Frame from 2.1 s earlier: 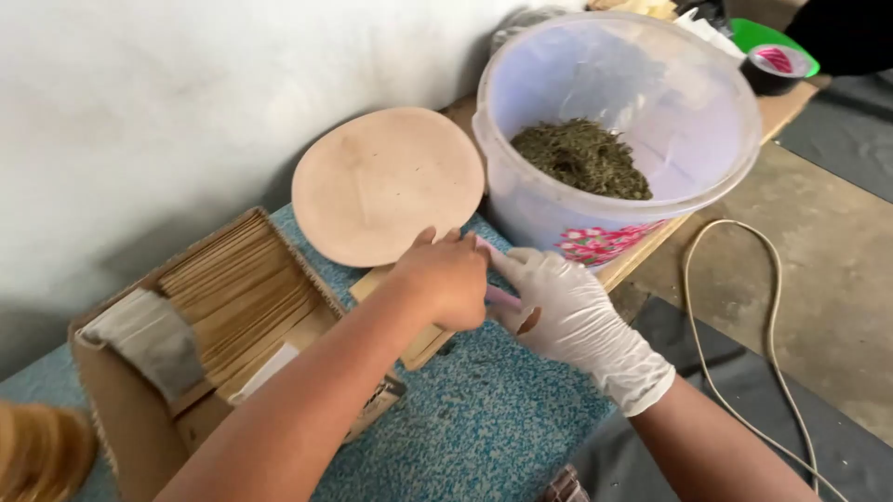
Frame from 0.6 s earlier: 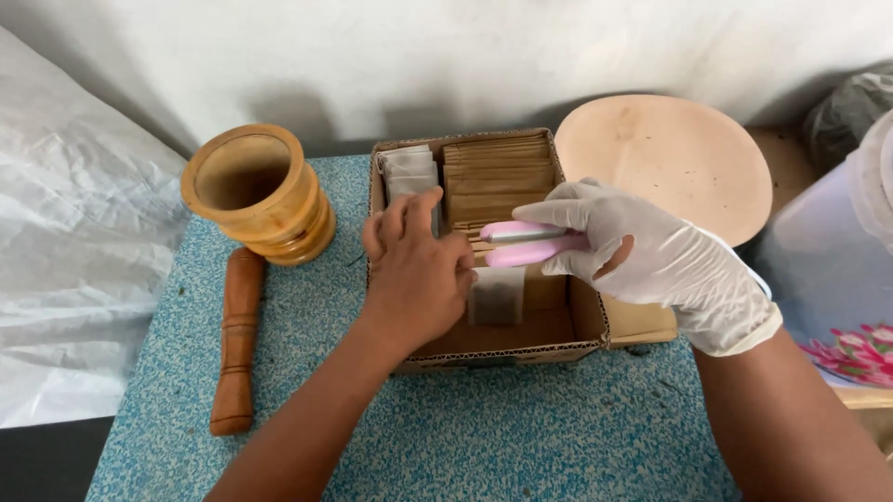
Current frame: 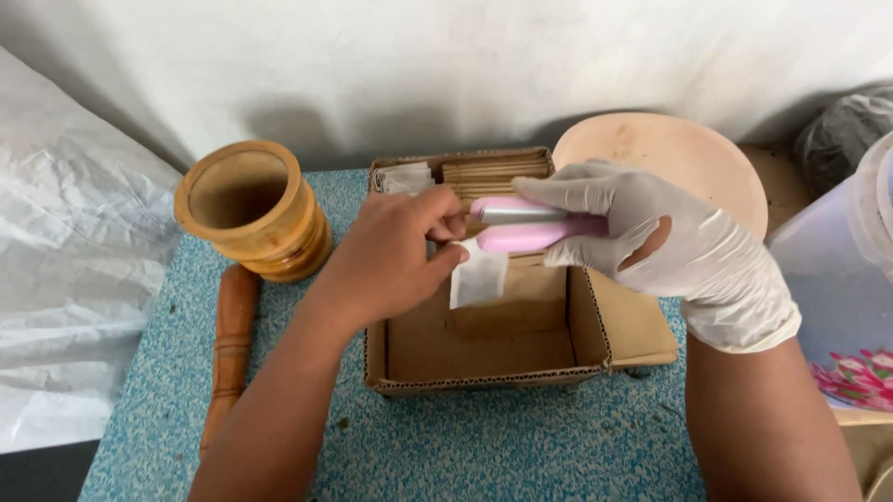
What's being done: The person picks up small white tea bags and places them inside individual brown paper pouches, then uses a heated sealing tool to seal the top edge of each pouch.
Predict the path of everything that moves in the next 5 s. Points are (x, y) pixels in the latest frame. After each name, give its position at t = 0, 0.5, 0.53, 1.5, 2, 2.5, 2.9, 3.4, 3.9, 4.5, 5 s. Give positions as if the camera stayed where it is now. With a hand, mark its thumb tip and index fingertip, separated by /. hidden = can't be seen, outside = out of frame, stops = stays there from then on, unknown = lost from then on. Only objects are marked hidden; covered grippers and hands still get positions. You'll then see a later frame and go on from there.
pink heat sealer: (579, 226) (569, 230) (568, 229) (556, 230) (554, 228) (559, 240) (560, 241) (552, 239) (547, 242) (534, 243) (535, 248)
white tea bag: (479, 273) (486, 261) (486, 260) (485, 256) (484, 255) (486, 266) (487, 269) (483, 268) (487, 276) (476, 279) (476, 284)
left hand: (465, 255)/(453, 232) (449, 239)/(419, 227) (449, 239)/(418, 228) (467, 256)/(441, 221) (464, 250)/(437, 218) (465, 261)/(440, 226) (467, 262)/(444, 227) (466, 260)/(446, 226) (490, 279)/(476, 229) (474, 262)/(467, 240) (476, 272)/(467, 248)
right hand: (557, 237)/(514, 190) (550, 229)/(507, 201) (549, 230)/(506, 202) (527, 247)/(502, 201) (533, 237)/(501, 198) (532, 254)/(502, 209) (535, 250)/(501, 210) (533, 240)/(494, 215) (532, 247)/(497, 227) (500, 250)/(519, 220) (505, 259)/(528, 241)

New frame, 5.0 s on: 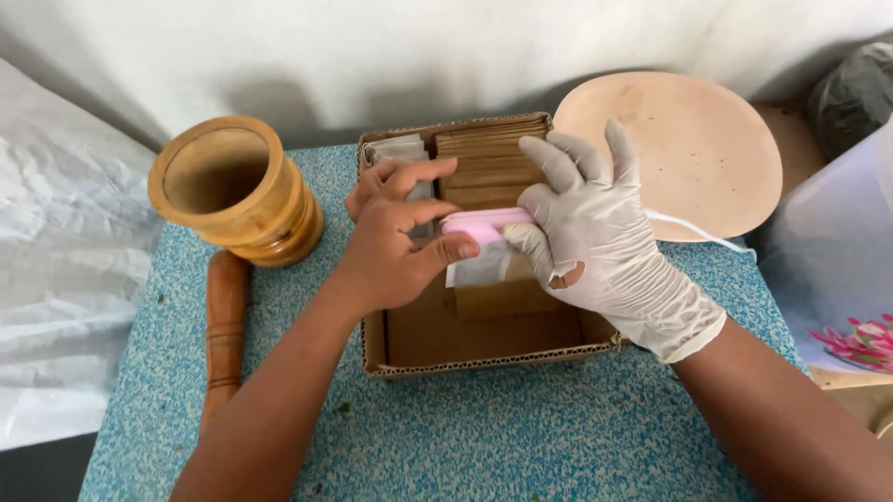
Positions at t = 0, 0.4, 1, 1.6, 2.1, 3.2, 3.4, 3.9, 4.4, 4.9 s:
left hand: (476, 249)/(466, 223) (475, 234)/(460, 241) (480, 251)/(465, 230) (473, 242)/(463, 230) (474, 243)/(464, 233) (474, 243)/(464, 233) (474, 242)/(466, 228) (475, 242)/(463, 233) (478, 244)/(463, 238) (479, 248)/(464, 223)
right hand: (507, 233)/(530, 213) (500, 236)/(538, 216) (497, 239)/(532, 218) (488, 257)/(517, 170) (491, 247)/(482, 193) (511, 239)/(517, 212) (512, 234)/(515, 211) (509, 237)/(510, 207) (492, 248)/(489, 172) (496, 236)/(479, 190)

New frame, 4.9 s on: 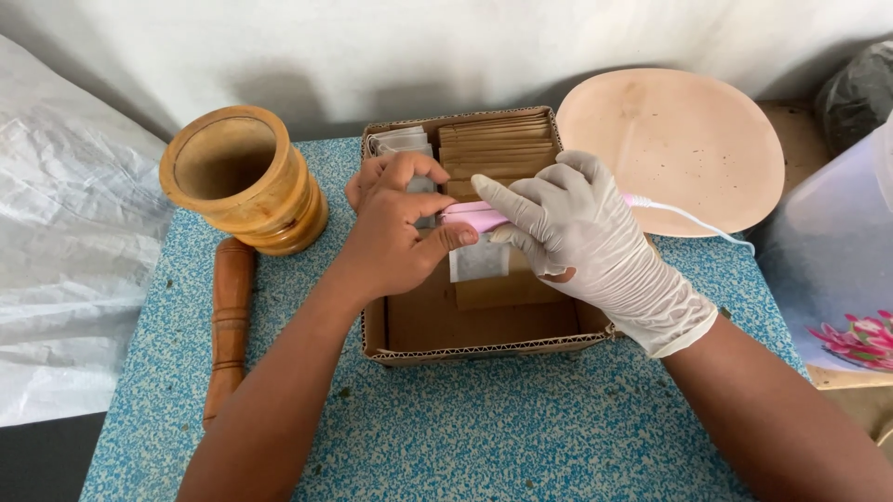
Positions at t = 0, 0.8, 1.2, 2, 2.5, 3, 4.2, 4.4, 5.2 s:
left hand: (477, 235)/(464, 212) (477, 234)/(467, 210) (475, 234)/(463, 206) (474, 234)/(460, 204) (474, 235)/(460, 205) (474, 232)/(460, 207) (467, 227)/(454, 200) stops
right hand: (494, 225)/(477, 179) (514, 227)/(475, 190) (520, 227)/(467, 199) (503, 218)/(499, 204) (502, 220)/(498, 216) (496, 218)/(493, 187) (497, 216)/(515, 197) stops

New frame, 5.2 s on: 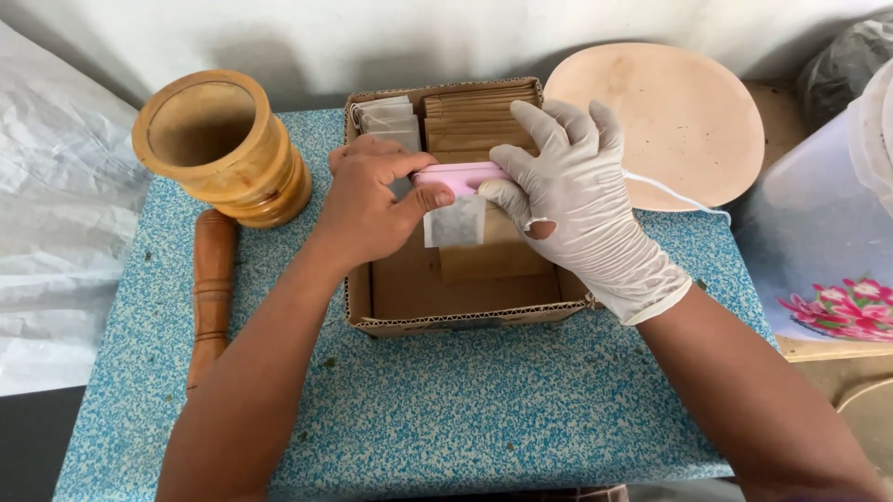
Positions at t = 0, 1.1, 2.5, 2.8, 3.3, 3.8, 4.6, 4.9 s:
right hand: (479, 184)/(503, 168) (491, 194)/(514, 177) (486, 187)/(509, 176) (491, 186)/(512, 178) (496, 187)/(514, 182) (491, 189)/(513, 183) stops

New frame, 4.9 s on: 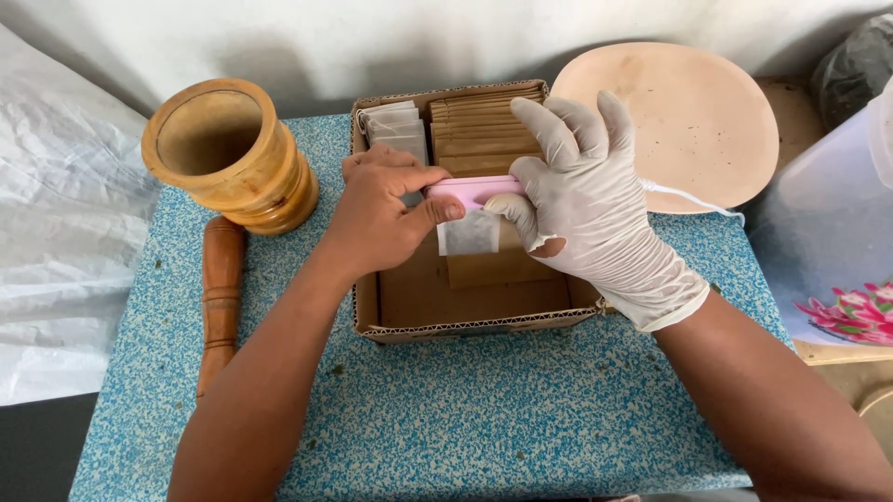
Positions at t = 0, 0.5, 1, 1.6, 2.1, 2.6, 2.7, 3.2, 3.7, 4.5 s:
pink heat sealer: (526, 188) (523, 189) (526, 189) (529, 190) (553, 181) (735, 227) (757, 250) (755, 310) (749, 305) (752, 299)
white tea bag: (469, 230) (466, 230) (469, 229) (477, 289) stops
left hand: (463, 209)/(453, 181) (462, 210)/(450, 182) (464, 212)/(450, 180) (468, 213)/(454, 180) (484, 197)/(473, 125) (656, 193)/(671, 138) (682, 222)/(687, 176) (705, 251)/(715, 219) (692, 251)/(704, 231) (621, 257)/(620, 224)
right hand: (496, 199)/(526, 185) (497, 199)/(520, 188) (498, 198)/(523, 184) (499, 196)/(525, 176) (512, 199)/(552, 160) (689, 220)/(753, 223) (709, 238)/(776, 243) (718, 284)/(770, 290) (717, 284)/(779, 287) (673, 243)/(674, 214)

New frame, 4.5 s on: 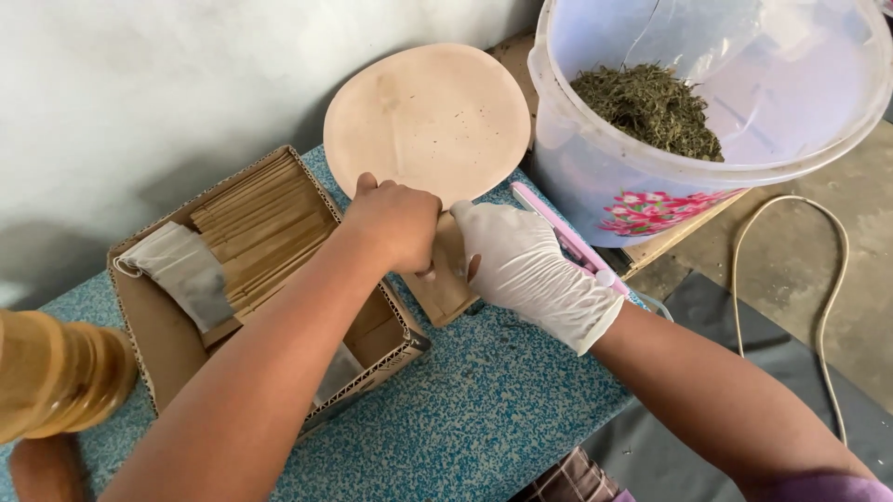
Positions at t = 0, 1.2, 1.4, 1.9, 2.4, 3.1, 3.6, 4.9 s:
brown paper pouch: (441, 268) (160, 297) (179, 321) (93, 283) (170, 329) (206, 319) (208, 318) (193, 329)
left hand: (429, 272)/(416, 242) (147, 320)/(67, 255) (144, 342)/(98, 265) (74, 312)/outside (217, 386)/(104, 258) (252, 342)/(86, 263) (254, 343)/(110, 288) (235, 343)/(138, 310)
right hand: (455, 243)/(455, 211) (171, 279)/(158, 189) (135, 270)/(99, 172) (158, 295)/(129, 199) (165, 303)/(75, 257) (175, 292)/(134, 237) (130, 299)/(129, 242) (163, 311)/(148, 253)

